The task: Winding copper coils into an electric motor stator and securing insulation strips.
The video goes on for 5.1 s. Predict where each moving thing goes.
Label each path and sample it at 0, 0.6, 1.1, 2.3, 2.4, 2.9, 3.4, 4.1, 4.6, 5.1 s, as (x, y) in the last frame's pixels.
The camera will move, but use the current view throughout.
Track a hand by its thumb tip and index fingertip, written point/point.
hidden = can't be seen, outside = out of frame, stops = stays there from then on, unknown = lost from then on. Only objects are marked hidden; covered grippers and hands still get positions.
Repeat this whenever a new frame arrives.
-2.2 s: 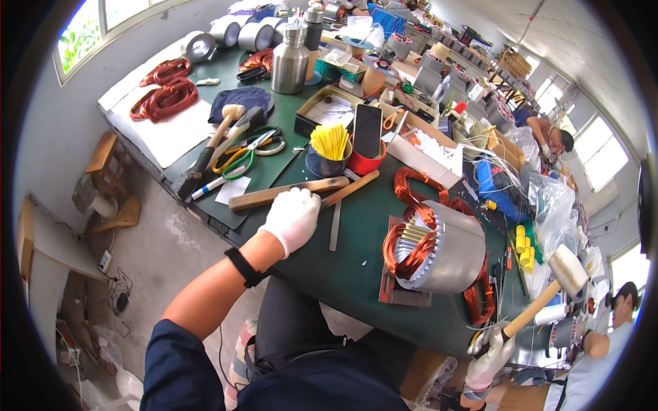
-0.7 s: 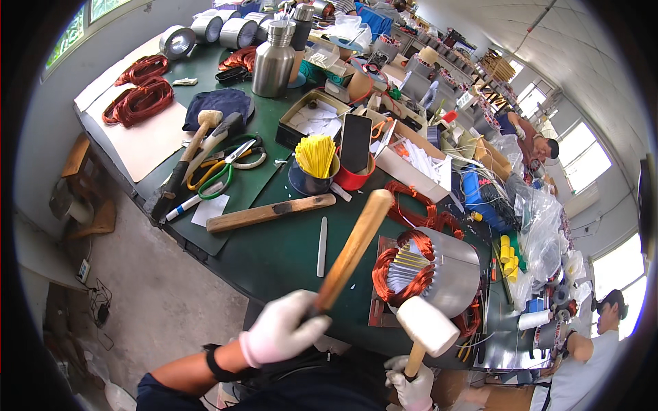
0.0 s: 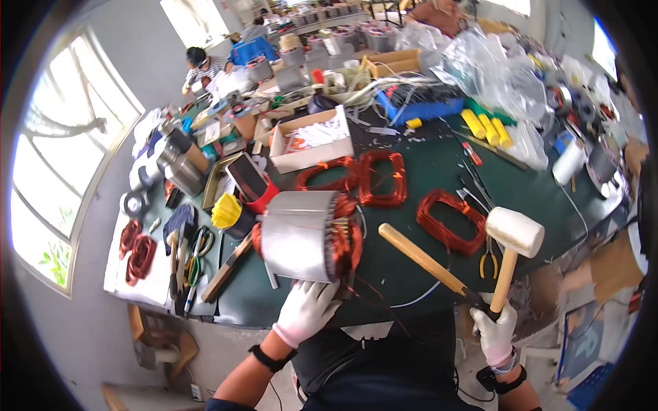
white rubber mallet with wooden handle: (509, 257) (569, 233) (405, 248) (466, 220) (484, 205) stops
tapered wooden stick with black end: (430, 267) (374, 260) (372, 257) hidden hidden hidden hidden (295, 206) stops
motor stator with copper windings: (306, 236) (308, 236) (308, 236) (308, 236) (308, 236) (293, 249) (322, 226) (311, 233) (325, 223) (335, 221)
metal stator cradle stand: (319, 286) (325, 273) stops
left hand: (343, 308)/(346, 286) (425, 286)/(423, 286) (427, 284)/(423, 286) (204, 286)/(219, 290) (227, 279)/(234, 282) (228, 283)/(228, 274) (217, 213)/(232, 217) (224, 259)/(227, 239) (262, 250)/(233, 217) (258, 245)/(223, 222)
right hand: (471, 311)/(475, 301) (482, 281)/(487, 264) (448, 273)/(456, 261) (475, 278)/(478, 270) (495, 262)/(499, 250) (509, 248)/(514, 230) (424, 308)/(420, 298) (429, 274)/(434, 251) (364, 271)/(369, 262) (346, 248)/(349, 239)

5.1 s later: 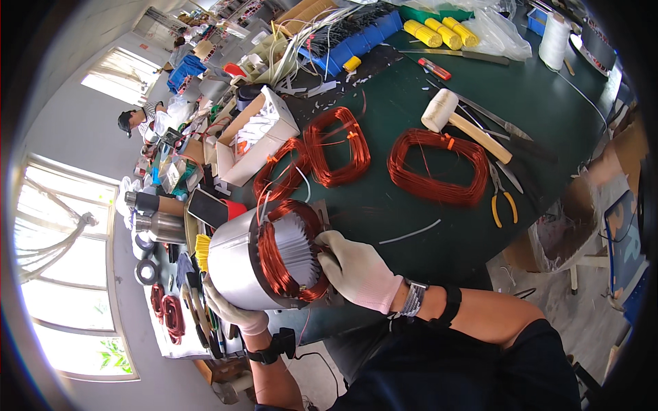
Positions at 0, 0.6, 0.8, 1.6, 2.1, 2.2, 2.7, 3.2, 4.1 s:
motor stator with copper windings: (267, 257) (271, 273) (271, 273) (271, 273) (271, 273) (271, 273) (282, 259) hidden hidden
metal stator cradle stand: (325, 252) (329, 275) (325, 284) (317, 242) stops
long flat metal blade tool: (499, 120) (499, 120) (499, 120) (499, 120) (504, 120) (494, 87) (368, 255) (358, 255) (365, 260)
left hand: (242, 282)/(201, 278) (319, 313)/(305, 300) (337, 305)/(318, 284) (285, 321)/(282, 272) (168, 266)/(166, 249) (194, 302)/(199, 295) (264, 305)/(261, 289) unknown
right hand: (321, 254)/(322, 241) (317, 359)/(296, 328) (362, 302)/(375, 294) (514, 176)/(519, 176) (526, 130)/(526, 126) (538, 115)/(535, 109) (429, 249)/(396, 248) (411, 258)/(395, 251) (422, 261)/(403, 260)

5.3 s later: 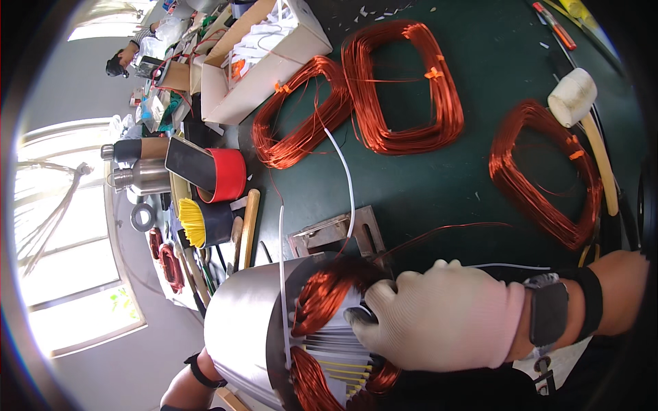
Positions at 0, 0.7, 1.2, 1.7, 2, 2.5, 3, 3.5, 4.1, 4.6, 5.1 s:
motor stator with copper windings: (296, 334) (340, 284) (333, 289) (322, 286) (302, 277) (300, 301) (295, 332) (295, 301) (319, 286) (320, 283) (297, 295)
long flat metal blade tool: hidden (405, 29) (430, 18) (527, 242) (472, 314) (422, 289) (383, 287) (374, 199) (339, 14) (499, 79) (449, 317)
white insulation strip: (344, 316) (360, 32) hidden hidden hidden hidden hidden hidden hidden hidden hidden
white insulation strip: hidden hidden hidden hidden hidden hidden hidden (336, 287) (289, 27) hidden hidden
left hand: (256, 320)/(261, 298) (305, 310)/(300, 291) (247, 321)/(269, 303) (249, 319)/(238, 298) (233, 333)/(227, 301) (205, 321)/(211, 296) (212, 302)/(218, 278) (201, 293)/(203, 265) (254, 369)/(263, 303) (240, 334)/(264, 299) (199, 325)/(217, 290)
right hand: (390, 328)/(384, 312) (533, 61)/(472, 33) (549, 79)/(513, 29) (562, 295)/(569, 263) (532, 316)/(532, 292) (484, 299)/(471, 287) (404, 306)/(415, 279) (386, 302)/(371, 285) (496, 31)/outside (591, 162)/(574, 81) (526, 306)/(503, 294)

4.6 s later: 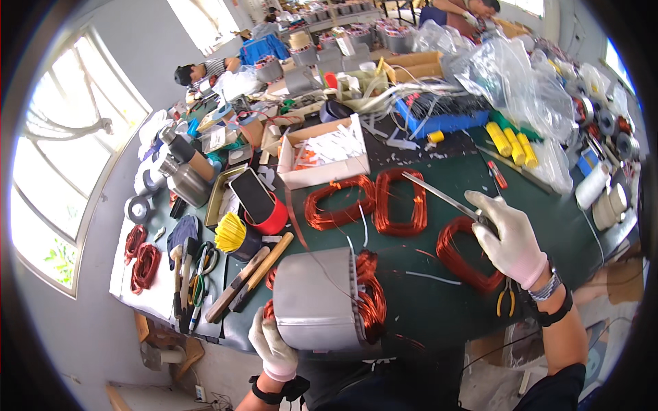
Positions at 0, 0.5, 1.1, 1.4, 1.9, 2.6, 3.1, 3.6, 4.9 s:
motor stator with copper windings: (324, 300) (302, 307) (285, 321) (280, 333) (272, 349) (277, 325) (306, 315) (306, 308) (265, 350)
long flat metal blade tool: (444, 197) (412, 298) (397, 298) (390, 297) (367, 306) (367, 310) (378, 160) (415, 262) (365, 298)
white insulation strip: hidden hidden hidden (309, 320) (317, 335) (321, 325) (355, 157) hidden hidden
left hand: (259, 311)/(278, 300) (222, 294)/(240, 281) (270, 305)/(272, 292) (272, 310)/(275, 295) (258, 327)/(264, 310) (254, 347)/(256, 327) (275, 323)/(271, 302) (271, 296)/(298, 285) (228, 326)/(248, 323)
right hand: (481, 225)/(473, 196) (461, 311)/(445, 294) (442, 308)/(424, 297) (432, 309)/(417, 298) (387, 313)/(376, 305) (406, 329)/(394, 318) (423, 173)/(402, 159) (468, 284)/(452, 264) (387, 308)/(378, 300)

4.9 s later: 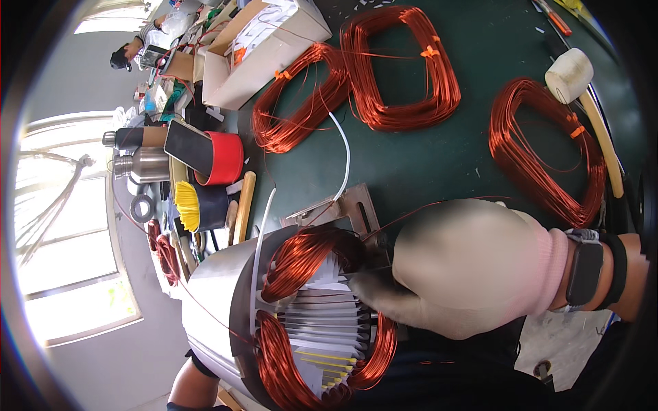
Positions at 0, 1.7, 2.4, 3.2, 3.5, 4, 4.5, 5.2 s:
motor stator with copper windings: (286, 316) (285, 303) (260, 343) (289, 324) (284, 315) (285, 318) (285, 298) (280, 316)
long flat metal blade tool: (362, 274) (348, 289) outside (418, 289) (395, 267) (357, 275) (330, 281) (207, 9)
left hand: (237, 307)/(260, 291) (237, 298)/(257, 277) (239, 283)/(260, 257) (238, 290)/(250, 263) (237, 300)/(248, 278) (223, 311)/(233, 291) (248, 275)/(259, 249) (270, 285)/(260, 272)
right hand: (403, 287)/(386, 270) (384, 312)/(385, 282) outside (488, 271)/(462, 261) (458, 275)/(465, 260) (347, 304)/(386, 261) (368, 289)/(377, 253) outside

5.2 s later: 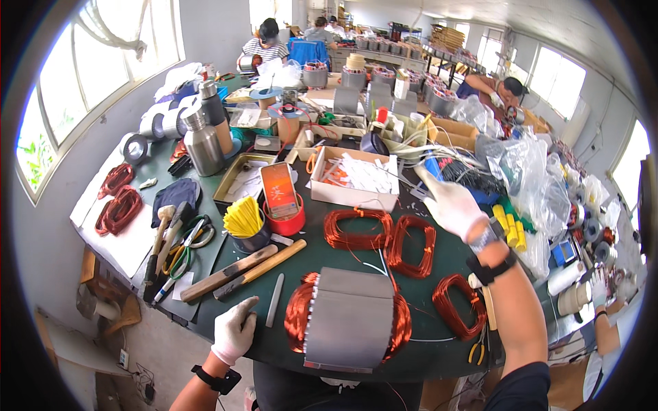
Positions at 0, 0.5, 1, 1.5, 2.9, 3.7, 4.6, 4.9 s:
motor stator with copper windings: (347, 317) (347, 317) (347, 317) (346, 308) (296, 313) (340, 313) (434, 313) (440, 313)
long flat metal blade tool: (409, 185) (513, 289) (513, 304) (509, 309) (509, 309) (509, 309) hidden hidden
thin metal rod pressing tool: hidden hidden hidden hidden (419, 340) (424, 334) (376, 294) (379, 298)
left hand: (252, 315)/(255, 300) (237, 309)/(243, 294) (253, 290)/(262, 283) (286, 270)/(298, 261) (206, 286)/(211, 267) (269, 302)/(284, 304) (323, 296)/(326, 291) (324, 296)/(328, 289)
right hand: (430, 200)/(422, 173) (507, 317)/(513, 307) (497, 322)/(503, 313) (504, 323)/(505, 319) (447, 362)/(451, 342) (449, 351)/(460, 343) (450, 323)/(445, 308) (461, 328)/(456, 309)

